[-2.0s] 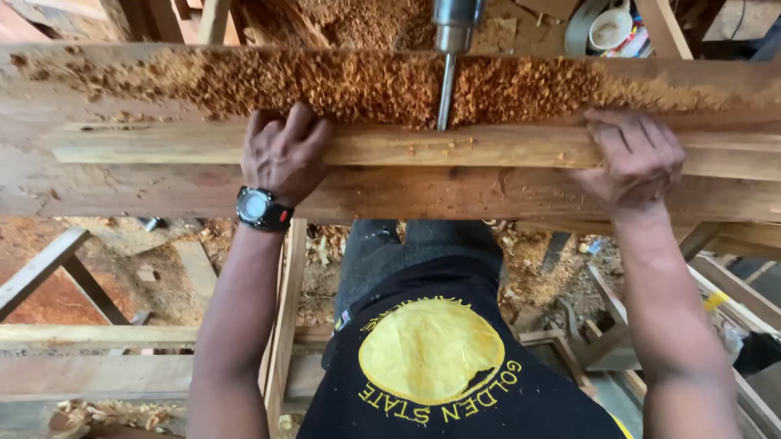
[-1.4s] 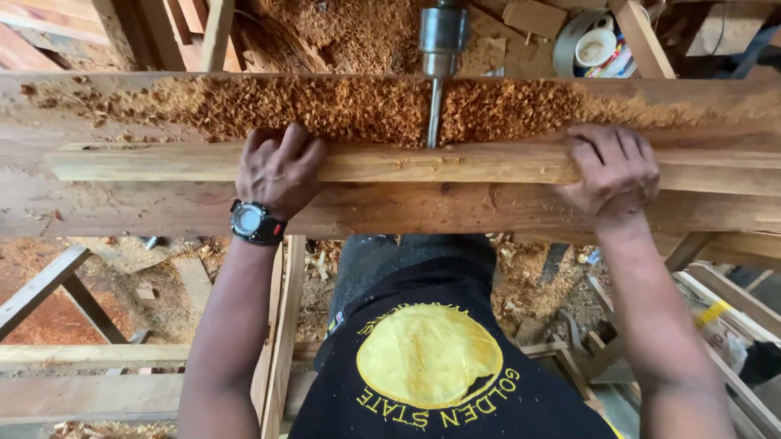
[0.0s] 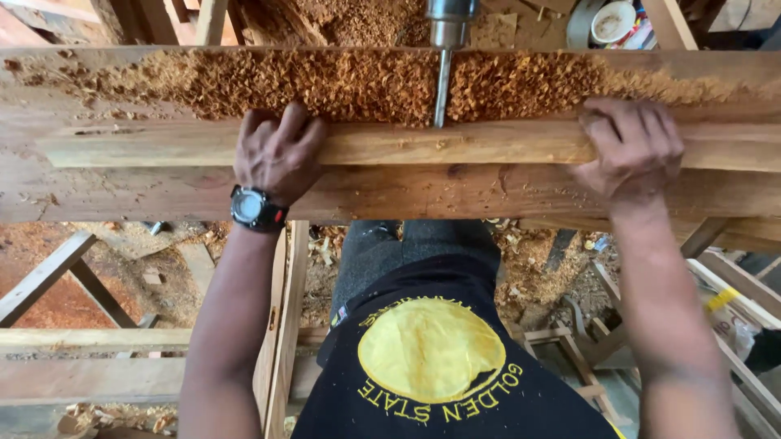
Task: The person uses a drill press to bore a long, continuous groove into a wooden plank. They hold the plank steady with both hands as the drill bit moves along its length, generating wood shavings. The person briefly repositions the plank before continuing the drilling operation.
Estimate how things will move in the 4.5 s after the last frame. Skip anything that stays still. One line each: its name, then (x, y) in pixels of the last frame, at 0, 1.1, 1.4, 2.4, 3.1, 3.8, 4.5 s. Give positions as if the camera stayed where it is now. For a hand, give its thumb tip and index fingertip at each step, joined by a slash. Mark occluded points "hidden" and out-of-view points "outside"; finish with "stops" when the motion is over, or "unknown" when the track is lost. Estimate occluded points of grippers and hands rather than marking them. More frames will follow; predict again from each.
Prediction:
light wooden plank with slots: (454, 145) (464, 154) (471, 161) (469, 152) (472, 160) (469, 165) (470, 145)
left hand: (314, 134)/(318, 123) (309, 143)/(319, 136) (314, 153)/(324, 143) (313, 144)/(325, 135) (326, 148)/(335, 139) (331, 161)/(334, 148) (325, 132)/(333, 119)
right hand: (572, 108)/(585, 110) (534, 166)/(579, 129) (552, 157)/(578, 134) (549, 155)/(583, 125) (567, 146)/(587, 134) (578, 140)/(583, 133) (572, 128)/(600, 119)

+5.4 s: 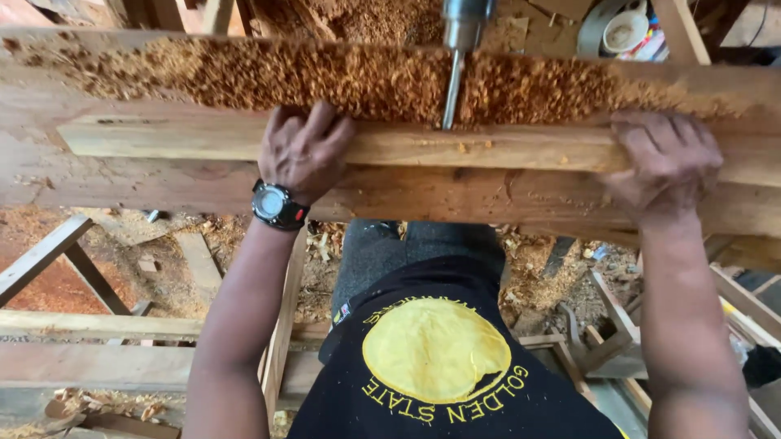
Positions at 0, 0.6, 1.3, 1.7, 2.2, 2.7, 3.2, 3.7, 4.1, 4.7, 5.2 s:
light wooden plank with slots: (483, 148) (485, 146) (487, 161) (485, 150) (490, 163) (491, 150) (492, 153) (488, 149) (486, 156) (477, 148) (471, 149)
left hand: (333, 130)/(345, 117) (337, 133)/(351, 122) (339, 146)/(353, 138) (342, 130)/(356, 121) (342, 149)/(356, 139) (345, 133)/(359, 121) (345, 138)/(358, 122) (344, 140)/(358, 118) (343, 137)/(354, 129) (338, 127)/(349, 117) (329, 126)/(343, 118)
right hand: (584, 146)/(617, 126) (580, 176)/(623, 126) (603, 133)/(612, 133) (624, 128)/(616, 118) (599, 139)/(614, 139) (579, 171)/(626, 125) (619, 131)/(625, 131) (593, 168)/(625, 128) (606, 211)/(618, 139) (570, 173)/(623, 126) (576, 178)/(610, 133)

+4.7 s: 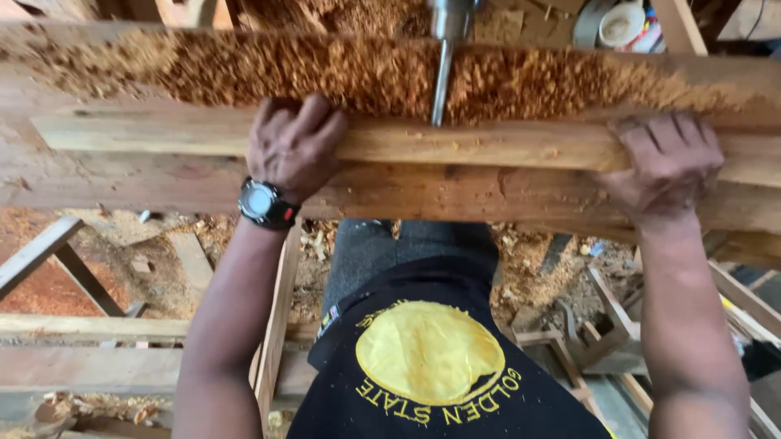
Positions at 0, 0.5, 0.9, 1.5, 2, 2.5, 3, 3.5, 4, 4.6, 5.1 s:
light wooden plank with slots: (471, 144) (465, 145) (459, 147) (460, 146) (455, 148) (457, 163) (451, 147) (459, 151) (449, 171) (445, 146) (461, 148)
left hand: (328, 122)/(340, 112) (320, 121)/(334, 113) (322, 122)/(332, 116) (313, 116)/(323, 113) (310, 129)/(320, 115) (307, 135)/(316, 130) (301, 130)/(313, 113) (313, 120)/(324, 113) (317, 147)/(316, 143) (289, 129)/(302, 123) (323, 125)/(329, 117)
right hand: (566, 169)/(620, 122) (573, 175)/(608, 128) (564, 155)/(606, 131) (584, 123)/(601, 122) (561, 181)/(598, 131) (555, 160)/(583, 146) (549, 181)/(587, 130) (547, 166)/(596, 135) (541, 189)/(576, 149) (545, 181)/(579, 120) (569, 180)/(609, 125)

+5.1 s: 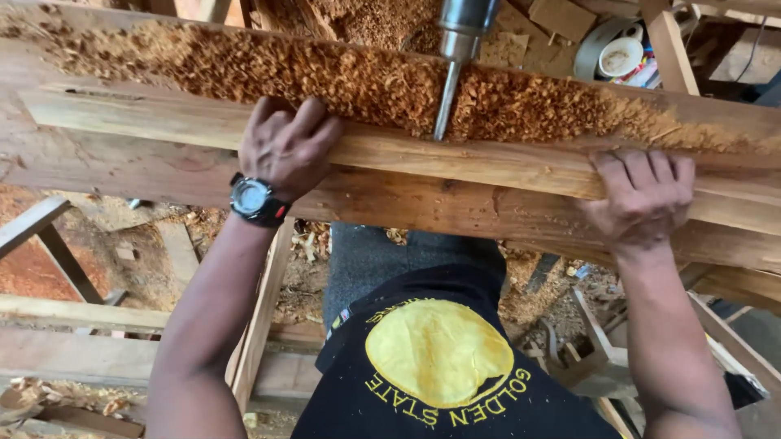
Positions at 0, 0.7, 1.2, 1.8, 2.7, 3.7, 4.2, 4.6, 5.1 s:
light wooden plank with slots: (459, 161) (476, 162) (460, 158) (455, 160) (453, 161) (431, 152) (487, 158) (440, 155) (477, 161)
left hand: (325, 127)/(332, 120) (339, 133)/(352, 120) (309, 133)/(329, 119) (309, 142)/(322, 118) (315, 126)/(326, 119) (282, 122)/(295, 114) (335, 135)/(351, 124) (297, 116)/(308, 111) (332, 127)/(340, 127)
right hand: (562, 200)/(603, 150) (566, 197)/(620, 154) (553, 194)/(600, 155) (547, 200)/(592, 153) (559, 200)/(599, 147) (525, 195)/(569, 151) (578, 195)/(623, 151) (538, 196)/(582, 159) (568, 199)/(611, 154)

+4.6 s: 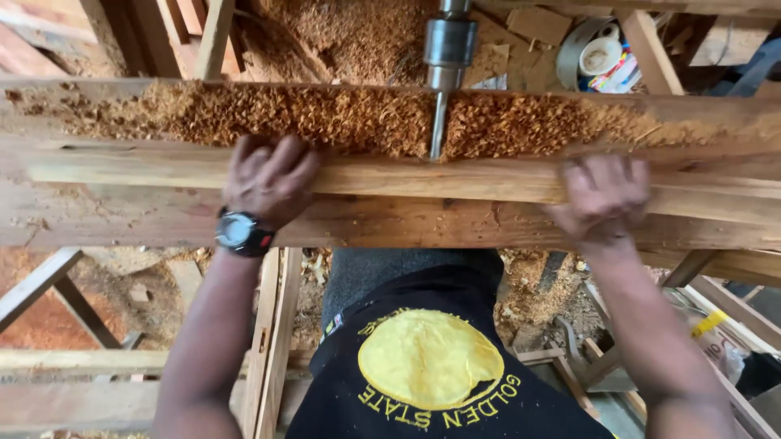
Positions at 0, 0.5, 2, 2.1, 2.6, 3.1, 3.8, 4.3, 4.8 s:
light wooden plank with slots: (439, 179) (477, 182) (452, 180) (438, 177) (487, 182) (440, 181) (483, 180) (439, 184) (449, 228)
left hand: (302, 157)/(313, 152) (336, 163)/(343, 163) (316, 162)/(324, 158) (301, 159)/(315, 148) (347, 170)/(346, 174) (313, 169)/(303, 170) (347, 162)/(356, 155) (301, 170)/(300, 164) (332, 256)/(312, 240)
right hand: (536, 208)/(574, 168) (566, 207)/(601, 159) (541, 205)/(584, 158) (527, 201)/(570, 155) (597, 167)/(608, 171) (557, 167)/(562, 168) (563, 206)/(607, 155) (545, 167)/(561, 169) (546, 198)/(540, 163)

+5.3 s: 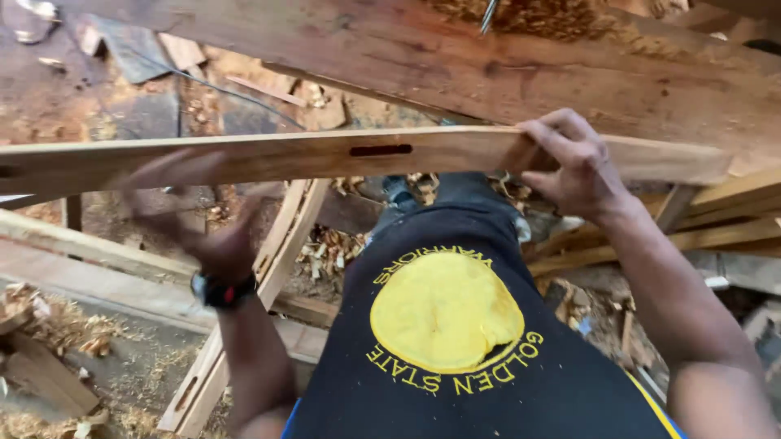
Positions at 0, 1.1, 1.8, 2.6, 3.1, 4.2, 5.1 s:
light wooden plank with slots: (409, 150) (150, 266) (228, 260) (236, 267) (353, 205) stops
curved brown wooden plank: hidden hidden hidden hidden (698, 263) (668, 290) (640, 351)
left hand: (269, 188)/(125, 180) (151, 235)/(180, 248) (164, 299)/(185, 315) (208, 286)/(240, 295) (331, 263)/(332, 279) (381, 202)/(367, 216) (437, 175)/(427, 173)
right hand: (523, 170)/(521, 128) (516, 211)/(522, 217) (519, 212)/(524, 214) (518, 230)/(522, 228) (601, 259)/(604, 257) (689, 277)/(695, 281) (609, 330)/(615, 334)

